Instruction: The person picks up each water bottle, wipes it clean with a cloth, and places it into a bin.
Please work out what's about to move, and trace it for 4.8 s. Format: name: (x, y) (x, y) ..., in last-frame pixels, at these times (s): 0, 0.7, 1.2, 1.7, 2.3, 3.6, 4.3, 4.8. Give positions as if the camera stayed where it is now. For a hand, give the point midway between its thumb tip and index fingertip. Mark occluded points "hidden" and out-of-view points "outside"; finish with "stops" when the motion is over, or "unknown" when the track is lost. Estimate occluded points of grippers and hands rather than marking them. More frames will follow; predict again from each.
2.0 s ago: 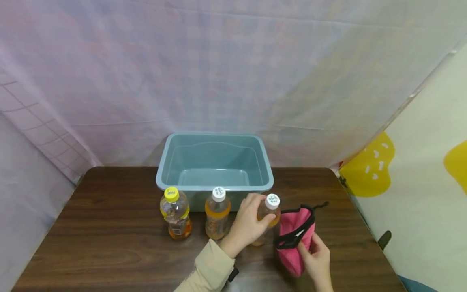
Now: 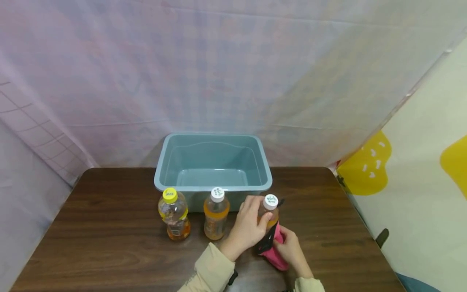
pink cloth with black trim: (274, 246) (282, 225) (282, 212) (281, 225) (273, 245) (282, 215) (274, 244) (273, 245)
right hand: (277, 232) (286, 221) (288, 207) (284, 222) (278, 232) (289, 213) (279, 230) (278, 231)

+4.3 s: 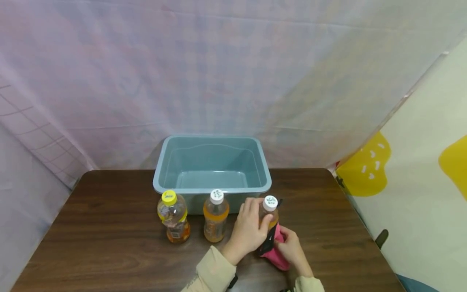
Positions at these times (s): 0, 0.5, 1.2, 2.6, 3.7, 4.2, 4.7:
pink cloth with black trim: (274, 246) (273, 246) (300, 234) (308, 240) (302, 244) stops
right hand: (279, 232) (278, 232) (305, 228) (309, 235) (297, 200) (274, 189) (272, 188)

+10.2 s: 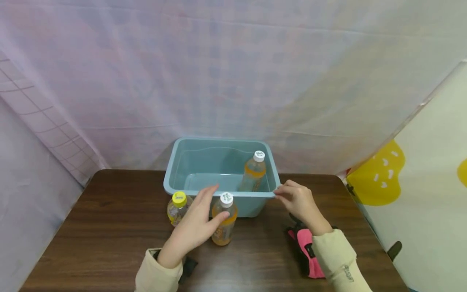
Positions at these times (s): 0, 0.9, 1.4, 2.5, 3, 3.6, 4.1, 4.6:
right hand: (280, 193) (280, 193) (282, 195) (318, 245) stops

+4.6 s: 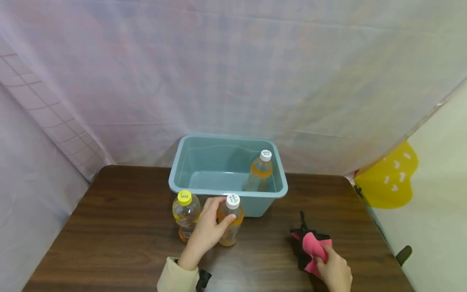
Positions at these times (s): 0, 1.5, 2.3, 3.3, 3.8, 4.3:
pink cloth with black trim: (312, 249) (247, 217) (242, 238) (242, 238) (246, 223) (246, 219)
right hand: (323, 248) (255, 211) (250, 228) (251, 228) (254, 220) (254, 216)

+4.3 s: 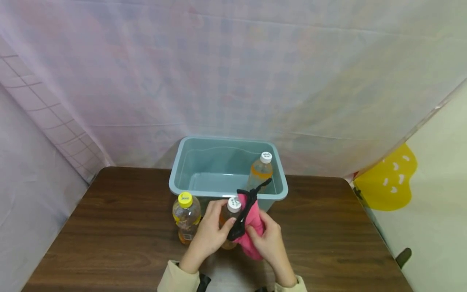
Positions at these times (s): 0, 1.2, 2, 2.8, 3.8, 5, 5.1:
pink cloth with black trim: (248, 221) (243, 248) (245, 233) (248, 222) (243, 247) (249, 222) (248, 222)
right hand: (254, 218) (250, 235) (251, 228) (254, 218) (252, 237) (255, 220) (254, 219)

